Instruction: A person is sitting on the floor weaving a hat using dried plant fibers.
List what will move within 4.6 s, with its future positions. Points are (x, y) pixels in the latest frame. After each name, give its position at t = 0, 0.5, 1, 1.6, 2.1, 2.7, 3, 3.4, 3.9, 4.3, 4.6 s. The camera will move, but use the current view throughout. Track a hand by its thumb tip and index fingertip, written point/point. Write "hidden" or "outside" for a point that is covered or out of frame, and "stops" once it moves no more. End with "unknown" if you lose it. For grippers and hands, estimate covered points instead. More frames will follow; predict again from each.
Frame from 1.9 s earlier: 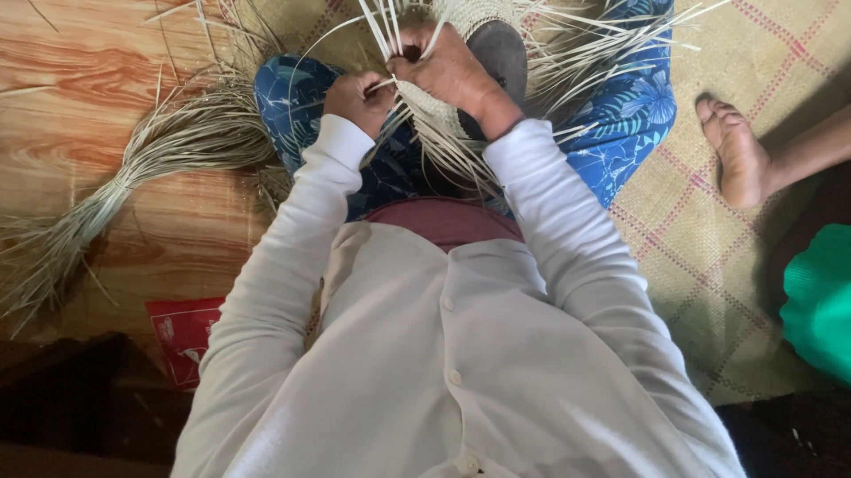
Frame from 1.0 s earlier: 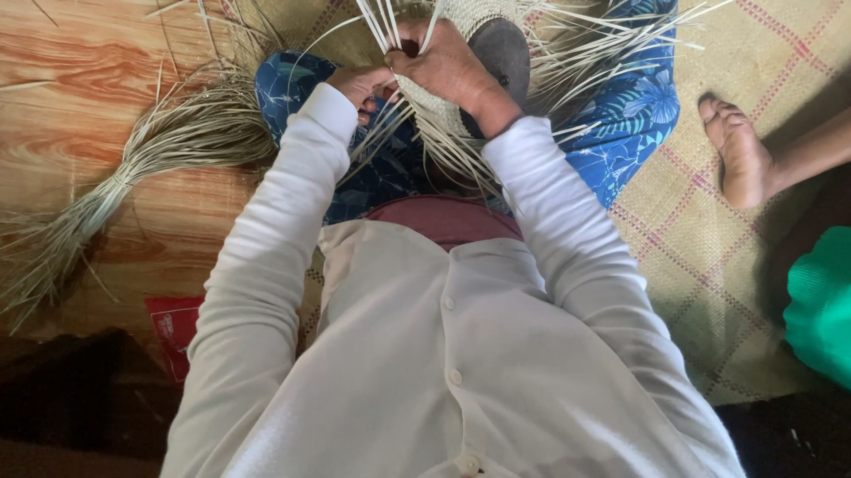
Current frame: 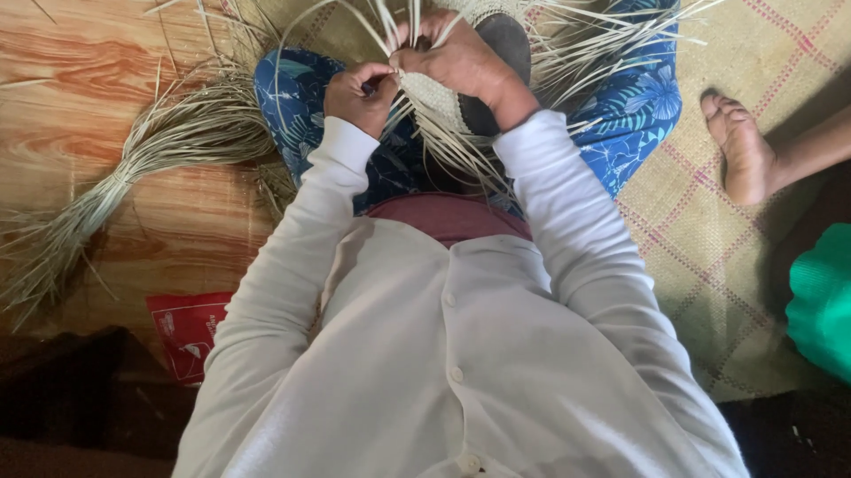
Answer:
left hand: (391, 81)/(393, 74) (391, 80)/(389, 76) (397, 82)/(394, 72) (396, 78)/(392, 68) (404, 80)/(401, 66) (396, 71)/(393, 61) (401, 76)/(398, 72) (417, 76)/(412, 64) (412, 79)/(413, 68) (408, 66)/(407, 71) (411, 73)/(409, 65)
right hand: (396, 66)/(385, 57) (416, 88)/(403, 79) (402, 58)/(395, 43) (407, 76)/(397, 68) (387, 51)/(375, 45) (415, 75)/(408, 69) (417, 85)/(411, 77) (406, 45)/(398, 47) (416, 53)/(408, 49) (427, 96)/(415, 90) (424, 42)/(420, 38)

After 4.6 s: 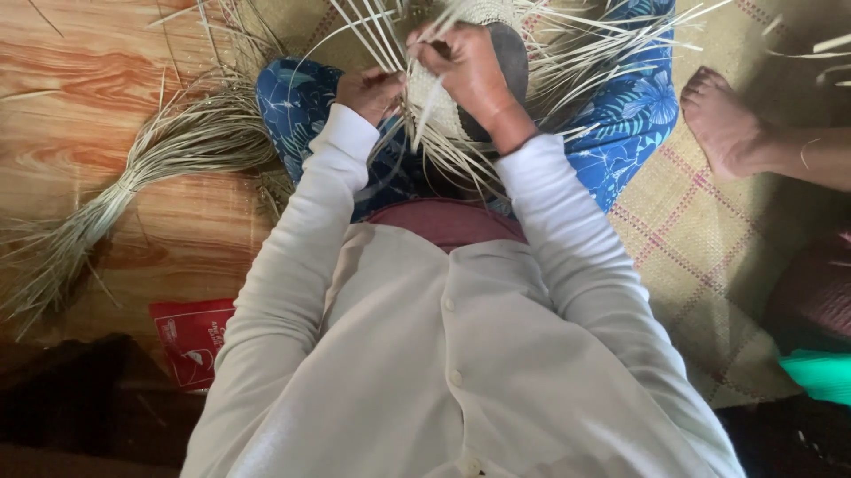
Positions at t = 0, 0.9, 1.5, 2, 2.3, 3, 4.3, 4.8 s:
partly woven straw hat with dark round top: (473, 61) (469, 60) (474, 65) (467, 67) (465, 71) (467, 73) (466, 69) (455, 62)
left hand: (401, 79)/(399, 72) (399, 75)/(400, 68) (404, 80)/(400, 71) (402, 82)/(398, 70) (410, 72)/(405, 80) (410, 87)/(392, 78) (415, 113)/(400, 101) (405, 110)/(393, 107)
right hand: (414, 49)/(410, 45) (399, 38)/(387, 30) (387, 18)/(369, 15) (406, 66)/(401, 66) (418, 152)/(422, 149) (493, 80)/(493, 99) (492, 78)/(500, 91) (392, 108)/(385, 94)

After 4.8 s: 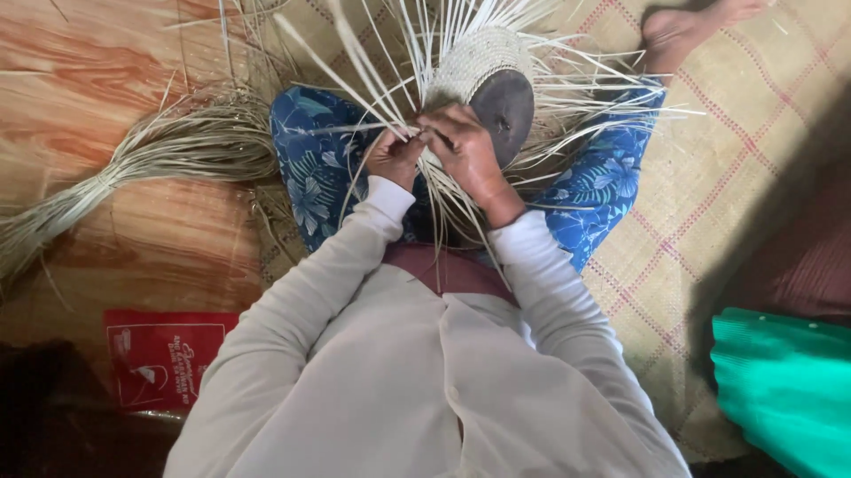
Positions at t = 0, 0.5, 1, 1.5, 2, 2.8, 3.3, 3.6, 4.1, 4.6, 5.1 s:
left hand: (425, 137)/(414, 132) (417, 124)/(403, 130) (399, 144)/(396, 141) (399, 133)/(400, 135) (406, 138)/(403, 138) (401, 143)/(402, 132) (397, 140)/(399, 134) (404, 143)/(406, 138) (407, 134)/(402, 132) (407, 138)/(410, 129) (410, 138)/(412, 132)
right hand: (422, 133)/(418, 119) (386, 171)/(384, 181) (374, 213)/(357, 208) (429, 140)/(422, 134) (415, 138)/(411, 139) (400, 130)/(398, 120) (408, 142)/(403, 139) (382, 109)/(377, 107) (409, 142)/(409, 141) (394, 104)/(393, 103) (402, 105)/(400, 107)

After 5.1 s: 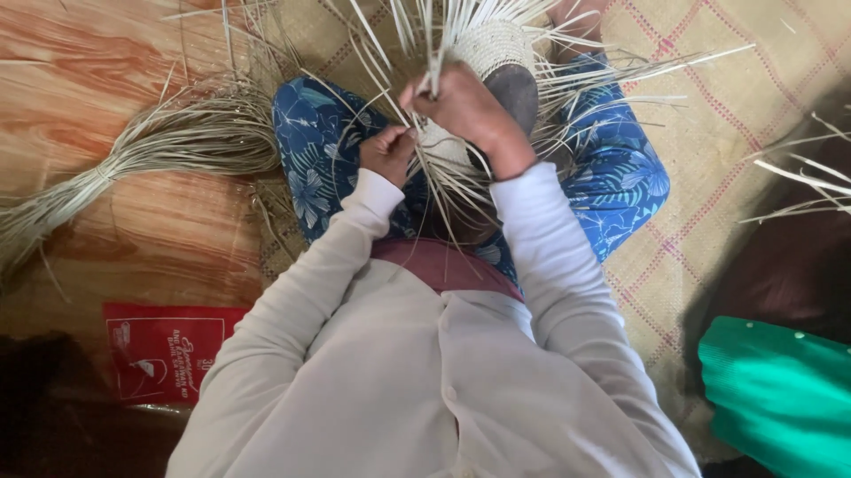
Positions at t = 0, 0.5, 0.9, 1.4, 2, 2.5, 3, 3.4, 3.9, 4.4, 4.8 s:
partly woven straw hat with dark round top: (483, 97) (483, 98) (483, 98) (489, 98) (487, 100) (496, 99) (500, 104) (502, 106) (493, 100) (483, 87) (510, 74)
left hand: (413, 137)/(415, 131) (408, 140)/(408, 127) (415, 130)/(415, 135) (421, 126)/(414, 127) (422, 128)/(422, 121) (431, 132)/(430, 120) (438, 137)/(434, 123) (439, 134)/(436, 128) (453, 151)/(438, 132) (466, 116)/(452, 106) (494, 83)/(474, 74)
right hand: (408, 105)/(406, 107) (418, 129)/(409, 118) (429, 130)/(421, 135) (418, 115)/(420, 107) (429, 133)/(419, 123) (455, 91)/(445, 93) (445, 133)/(443, 125) (453, 191)/(441, 188) (514, 129)/(525, 141) (515, 89)/(523, 103) (539, 77)/(542, 88)

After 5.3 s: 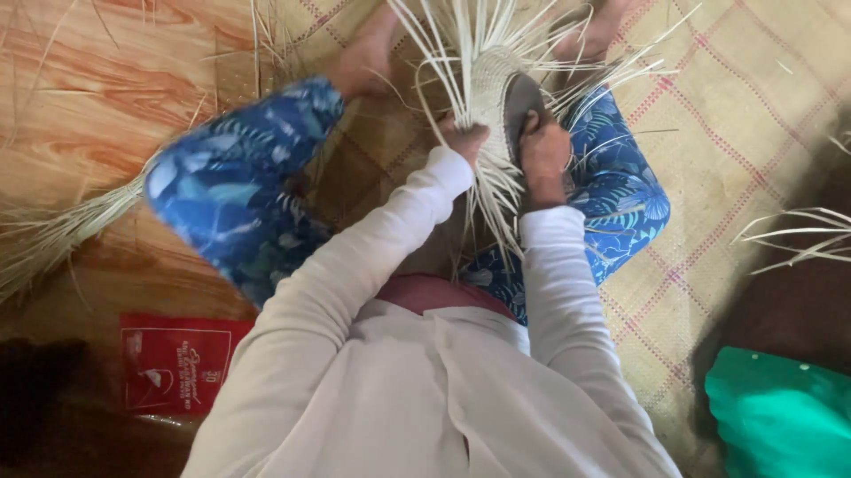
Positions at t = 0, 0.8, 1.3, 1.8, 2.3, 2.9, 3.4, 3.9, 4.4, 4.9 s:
partly woven straw hat with dark round top: (508, 109) (488, 132) (492, 125) (492, 128) (494, 129) (494, 123) (491, 123) (495, 121) (489, 125) (486, 126)
left hand: (485, 128)/(473, 123) (449, 156)/(445, 140) (459, 168)/(447, 155) (443, 144)/(437, 151) (431, 147)/(434, 144) (442, 151)/(433, 142) (438, 139)/(421, 140) (422, 157)/(413, 154) (411, 159)/(413, 148) (406, 160)/(414, 158)
right hand: (534, 116)/(534, 125) (513, 139)/(513, 156) (513, 135)/(519, 151) (513, 139)/(520, 152) (436, 198)/(450, 177) (465, 158)/(457, 149) (419, 154)/(417, 155) (364, 212)/(358, 207) (561, 138)/(554, 129) (440, 162)/(424, 141)

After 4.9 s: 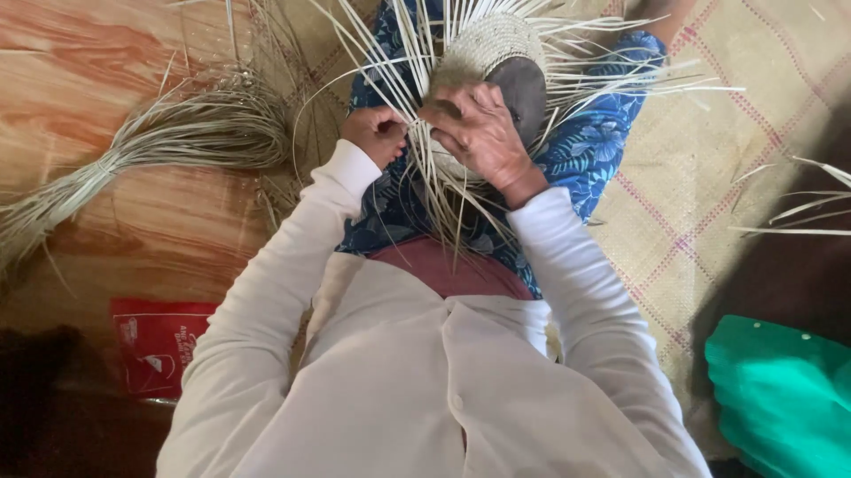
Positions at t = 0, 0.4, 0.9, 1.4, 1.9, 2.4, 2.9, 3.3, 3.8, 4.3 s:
left hand: (400, 130)/(408, 129) (399, 129)/(405, 128) (400, 132)/(401, 123) (405, 128)/(407, 123) (409, 130)/(413, 125) (403, 132)/(408, 120) (409, 126)/(411, 120) (405, 120)/(405, 113) (411, 123)/(407, 114) (412, 117)/(414, 115)
right hand: (438, 133)/(420, 110) (419, 130)/(404, 117) (407, 108)/(400, 103) (409, 115)/(400, 109) (397, 86)/(381, 85) (409, 113)/(407, 108) (406, 106)/(405, 106) (426, 123)/(419, 117) (403, 95)/(398, 88) (421, 95)/(417, 101)

